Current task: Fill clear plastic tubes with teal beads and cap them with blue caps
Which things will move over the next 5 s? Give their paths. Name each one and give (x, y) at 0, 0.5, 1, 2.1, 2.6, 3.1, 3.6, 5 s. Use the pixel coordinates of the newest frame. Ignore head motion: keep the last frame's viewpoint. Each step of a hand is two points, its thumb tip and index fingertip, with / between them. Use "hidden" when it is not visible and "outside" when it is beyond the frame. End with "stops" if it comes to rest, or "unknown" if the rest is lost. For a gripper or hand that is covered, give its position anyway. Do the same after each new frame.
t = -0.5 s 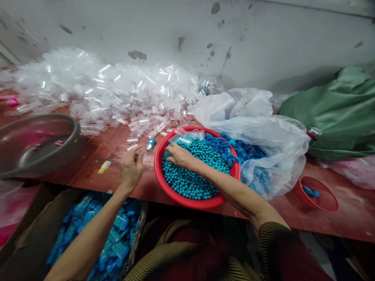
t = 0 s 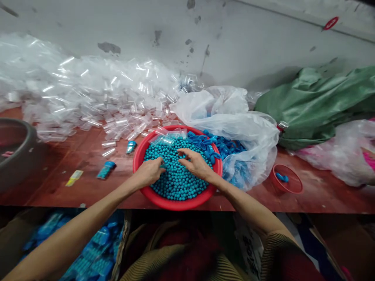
left hand: (165, 169)/(164, 167) (186, 163)/(181, 163) (181, 166)/(180, 162) (178, 158)/(176, 157) (180, 163)/(178, 154) (178, 162)/(178, 149) (175, 161)/(175, 150) (179, 163)/(181, 154)
right hand: (179, 160)/(175, 153) (184, 161)/(179, 156) (195, 143)/(193, 144) (182, 156)/(178, 152) (181, 157)/(175, 155) (181, 158)/(175, 153) (187, 156)/(182, 148) (183, 164)/(178, 165)

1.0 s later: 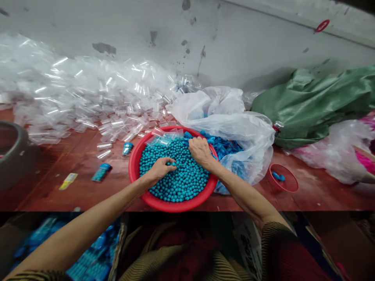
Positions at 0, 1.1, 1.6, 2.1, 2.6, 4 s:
left hand: (178, 167)/(176, 163) (174, 159)/(172, 158) (176, 164)/(175, 155) (175, 164)/(175, 150) (172, 162)/(172, 151) (175, 164)/(177, 154)
right hand: (192, 144)/(190, 144) (179, 157)/(175, 153) (178, 158)/(171, 156) (178, 159)/(171, 154) (183, 157)/(179, 149) (179, 165)/(174, 166)

